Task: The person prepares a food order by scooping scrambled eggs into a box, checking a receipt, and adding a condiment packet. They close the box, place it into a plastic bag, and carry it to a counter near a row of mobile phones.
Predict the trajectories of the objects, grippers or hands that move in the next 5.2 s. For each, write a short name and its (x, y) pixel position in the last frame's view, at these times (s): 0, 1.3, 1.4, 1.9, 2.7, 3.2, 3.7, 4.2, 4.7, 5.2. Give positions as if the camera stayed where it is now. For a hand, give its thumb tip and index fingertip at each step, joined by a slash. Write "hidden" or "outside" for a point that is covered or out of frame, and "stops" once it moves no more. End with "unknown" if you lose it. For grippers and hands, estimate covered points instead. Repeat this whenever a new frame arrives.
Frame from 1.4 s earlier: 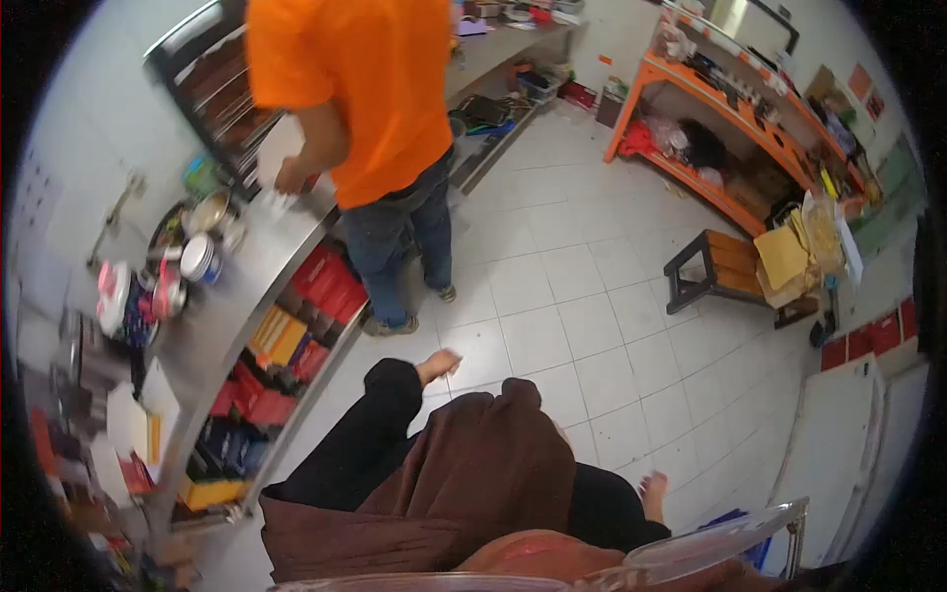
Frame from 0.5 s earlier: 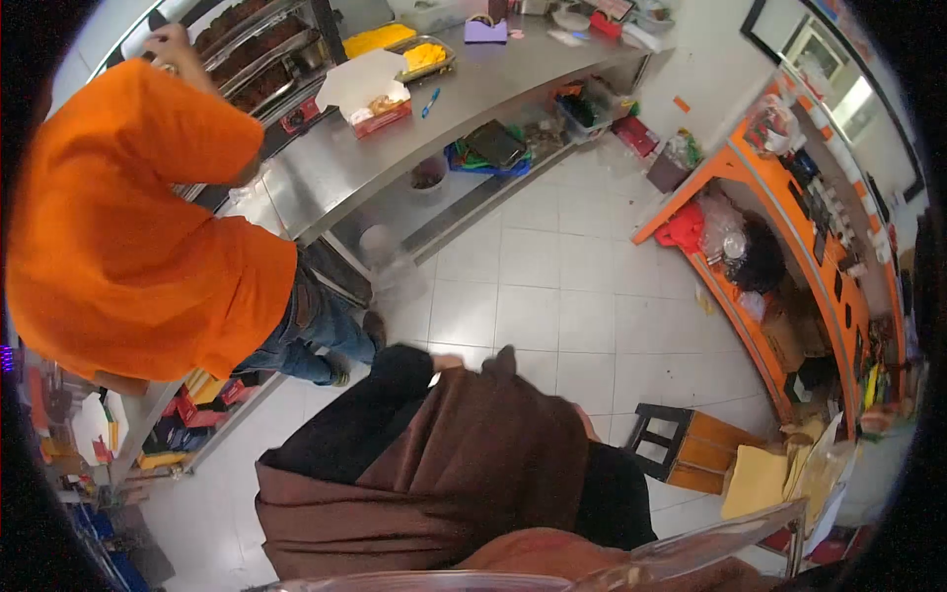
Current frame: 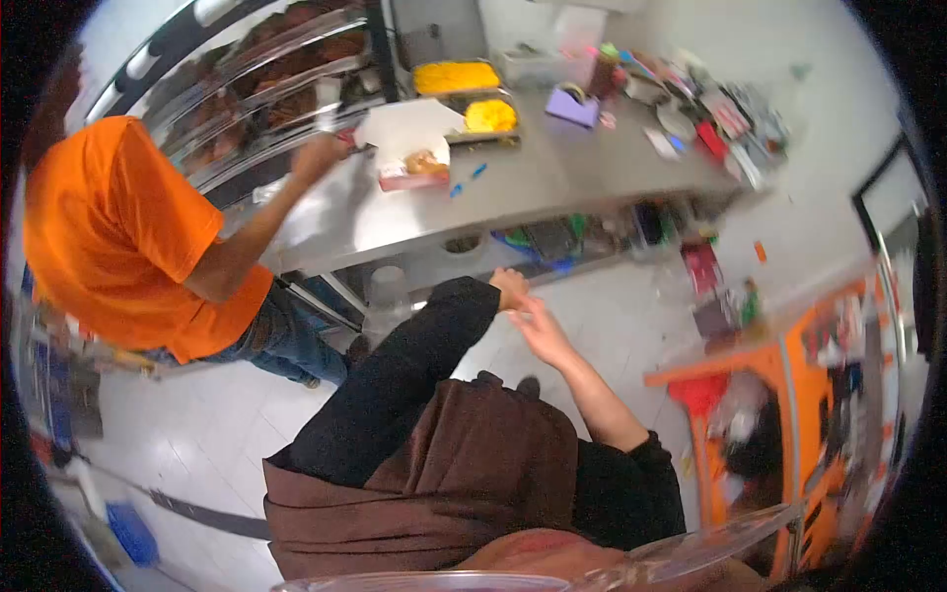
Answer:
red and white takeaway food box: (413, 169) (413, 169) (413, 169) (417, 169) (543, 147) stops
white printed receipt: hidden (411, 146) (412, 150) (378, 136) (495, 79) (503, 81) (504, 78) (523, 66) (537, 70) (530, 117)
blue pen: (468, 181) (468, 161) (467, 173) (467, 197) hidden hidden hidden hidden hidden (534, 111)
small clear packet of green condiment: hidden hidden hidden hidden hidden hidden hidden (561, 31) (591, 109) (611, 79)
left hand: (510, 307)/(506, 292) (393, 146)/(399, 129) (395, 149)/(400, 133) (373, 126)/(368, 130) (476, 73)/(483, 74) (491, 77)/(488, 81) (492, 75)/(488, 80) (509, 64)/(507, 64) (519, 66)/(521, 65) (513, 106)/(513, 106)
right hand: (511, 317)/(518, 296) (456, 151)/(451, 150) (460, 159)/(458, 158) (442, 158)/(451, 164) (578, 136)/(577, 143) (520, 48)/(519, 43) (515, 52)/(517, 51) (553, 34)/(546, 34) (594, 122)/(583, 124) (605, 96)/(598, 95)

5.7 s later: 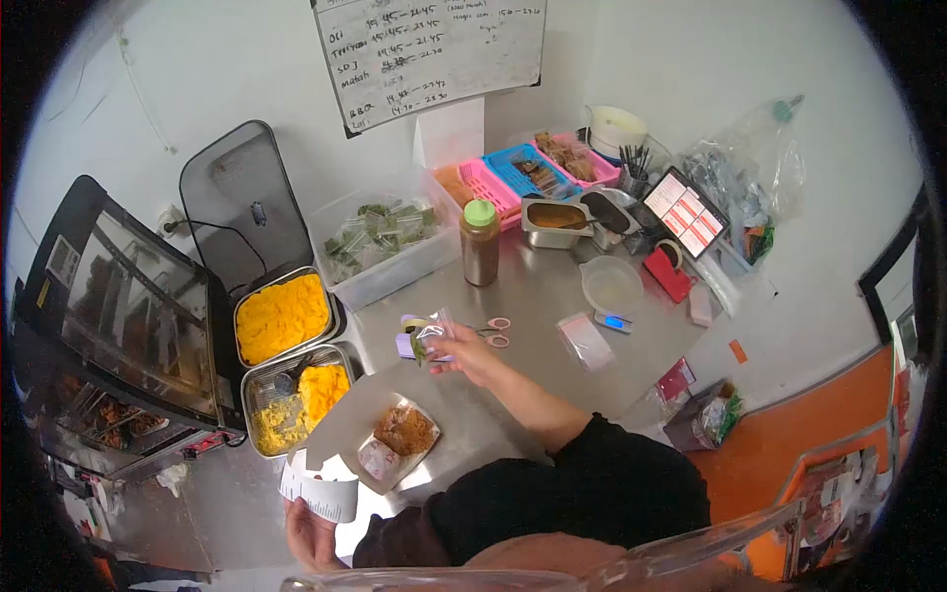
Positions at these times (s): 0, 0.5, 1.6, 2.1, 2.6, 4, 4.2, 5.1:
white printed receipt: (321, 491) (319, 499) (296, 552) (282, 535) (243, 523) (248, 535) (254, 545) (269, 563)
small clear packet of green condiment: (425, 340) (456, 347) (445, 407) (403, 451) (370, 472) stops
black serving scoop: (287, 380) (287, 380) (287, 380) (287, 380) (283, 382) (309, 413) (313, 419) (319, 419)
left hand: (300, 503)/(292, 475) (296, 513)/(296, 487) (281, 574)/(276, 547) (263, 550)/(260, 524) (228, 536)/(229, 513) (235, 551)/(235, 528) (242, 559)/(240, 538) (261, 579)/(257, 561)
right hand: (431, 343)/(424, 329) (454, 357)/(448, 342) (424, 416)/(415, 396) (370, 452)/(362, 439) (296, 376)/(289, 377) (314, 420)/(319, 414) (319, 429)/(325, 420) (320, 432)/(324, 419)

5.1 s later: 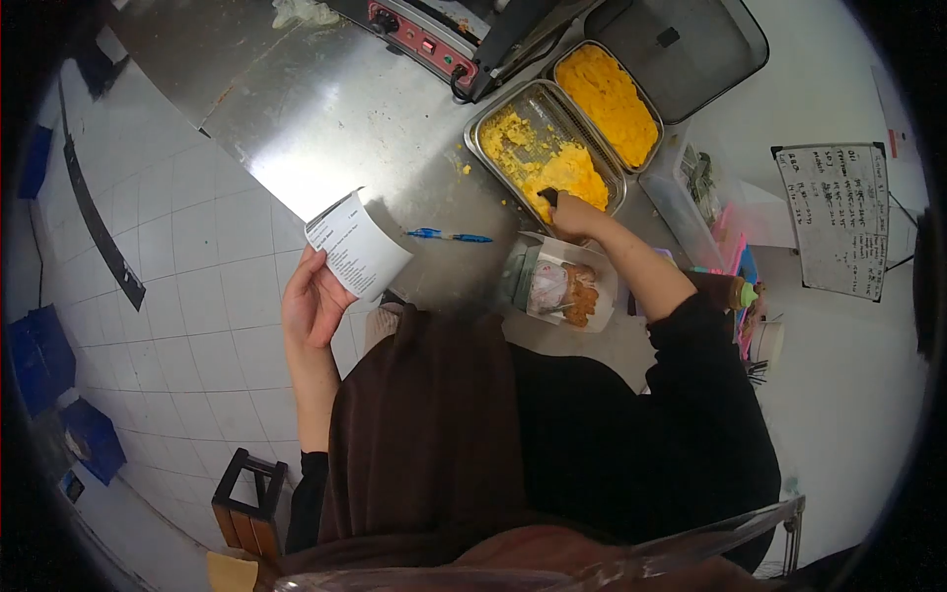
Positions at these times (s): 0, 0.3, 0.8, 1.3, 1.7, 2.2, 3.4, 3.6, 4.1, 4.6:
white printed receipt: (357, 246) (363, 241) (350, 250) (356, 246) (356, 245) (363, 239) (369, 244) (371, 244) (387, 246) (436, 227)
black serving scoop: (549, 195) (548, 190) (527, 172) (535, 184) (521, 168) (514, 140) (480, 163) (491, 158) (617, 240) (590, 284)
scoopful of scrambled egg: hidden hidden hidden hidden (518, 176) (511, 133) (479, 168) (490, 158) (630, 253) (593, 295)
left hand: (318, 252)/(333, 221) (324, 247)/(338, 214) (314, 258)/(325, 226) (321, 255)/(333, 223) (322, 253)/(332, 223) (328, 247)/(339, 218) (333, 248)/(350, 225) (335, 250)/(351, 225) (346, 244)/(367, 220) (404, 215)/(424, 198)
right hand: (550, 211)/(556, 206) (556, 209)/(562, 218) (542, 187)/(545, 184) (542, 202)/(550, 206) (529, 178)/(539, 182) (536, 141)/(529, 158) (486, 195)/(503, 162) (508, 177)/(506, 180) (665, 269)/(652, 301) (612, 318)/(627, 308)

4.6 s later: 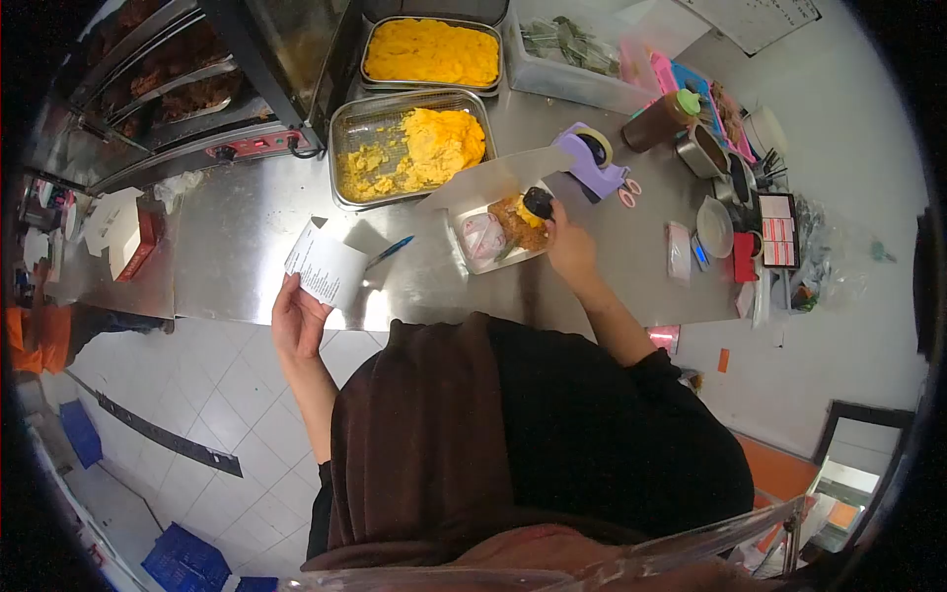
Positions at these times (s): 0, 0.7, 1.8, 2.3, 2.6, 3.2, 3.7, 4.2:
white printed receipt: (326, 265) (360, 263) (752, 234) (744, 221) (723, 200) (683, 175) (679, 204) (631, 307)
black serving scoop: (539, 203) (394, 140) stops
small clear packet of red sauce: hidden hidden hidden hidden hidden (648, 76) (715, 69) (553, 234)
left hand: (294, 275)/(305, 252) (331, 265)/(329, 230) (731, 238)/(724, 206) (725, 227)/(713, 194) (705, 207)/(689, 179) (669, 192)/(650, 169) (661, 221)/(639, 194) (611, 322)/(571, 291)
right hand: (553, 219)/(562, 200) (518, 152)/(519, 130) (753, 237)/(761, 228) (752, 195)/(757, 183) (732, 116)/(731, 104) (655, 83)/(655, 67) (719, 74)/(719, 69) (557, 225)/(547, 212)

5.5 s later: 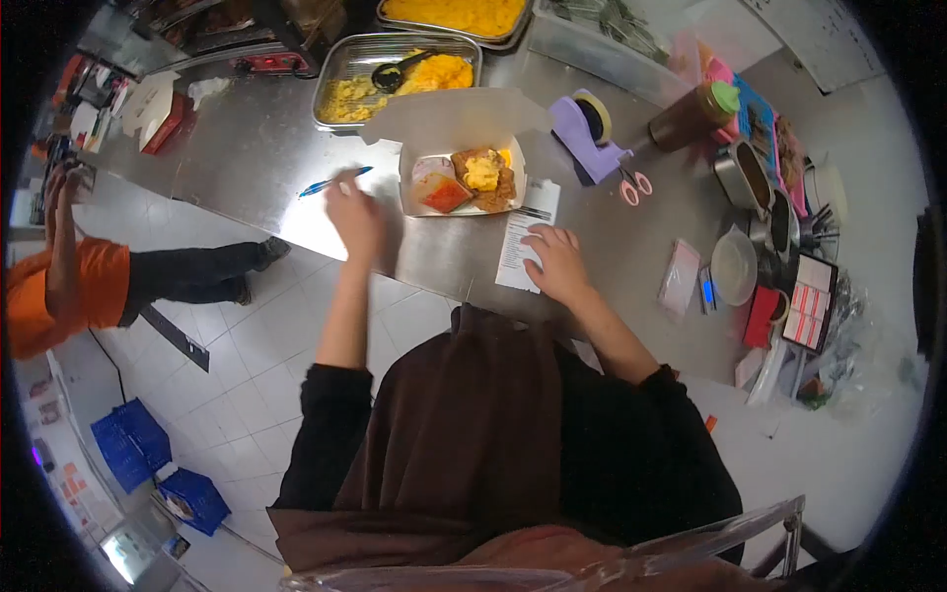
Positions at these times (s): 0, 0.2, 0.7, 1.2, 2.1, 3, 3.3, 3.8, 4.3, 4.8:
blue pen: (334, 181) (343, 173) (532, 250) (534, 263) (536, 259) (553, 248) (548, 242) (529, 275) (542, 267) (538, 274)
left hand: (368, 200)/(356, 171) (325, 185)/(322, 173) (513, 280)/(510, 272) (506, 301)/(507, 278) unknown
right hand: (531, 262)/(527, 242) (532, 260)/(525, 242) (524, 275)/(525, 261) (529, 258)/(523, 258) (531, 257)/(528, 256) (544, 254)/(549, 237) (541, 253)/(544, 232) (525, 275)/(518, 266) (538, 268)/(533, 259) (532, 284)/(529, 270)

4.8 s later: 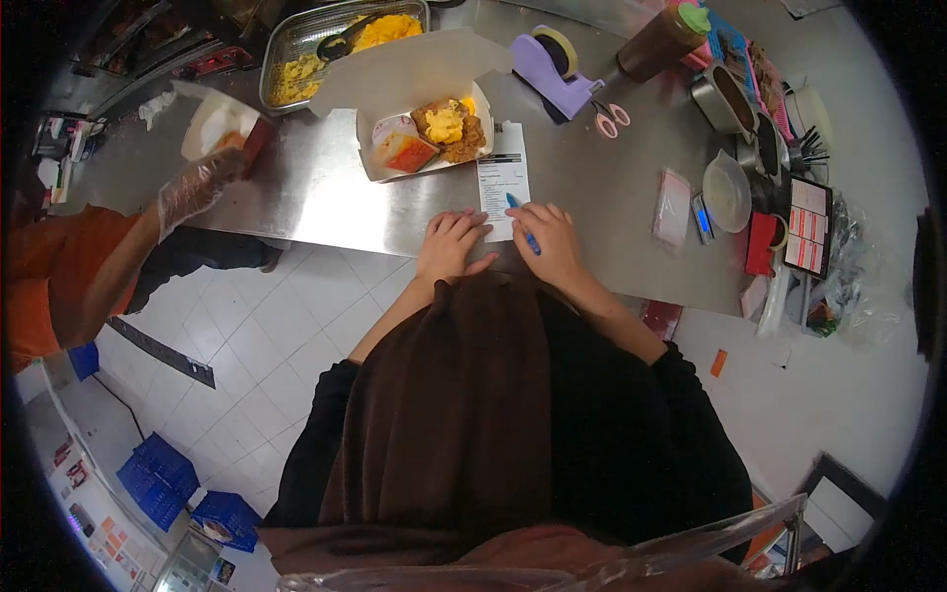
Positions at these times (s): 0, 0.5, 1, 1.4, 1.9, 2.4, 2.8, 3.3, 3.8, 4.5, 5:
small clear packet of red sauce: (407, 151) (407, 151) (407, 151) (407, 151) (407, 151) (412, 162) (419, 139) (410, 126) (410, 126) hidden hidden
left hand: (493, 256)/(487, 228) (494, 255)/(487, 228) (493, 256)/(488, 228) (494, 255)/(489, 227) (421, 187)/(398, 168) (396, 170)/(394, 156) (394, 129)/(397, 120) (350, 124)/(334, 90) (366, 133)/(366, 117) (416, 180)/(403, 122) (413, 189)/(393, 139)
right hand: (517, 231)/(511, 217) (521, 235)/(515, 222) (519, 240)/(514, 231) (520, 243)/(514, 233) (533, 190)/(517, 161) (507, 89)/(501, 53) (486, 61)/(481, 53) (493, 86)/(481, 79) (477, 104)/(467, 70) (478, 159)/(445, 103) (500, 129)/(502, 97)

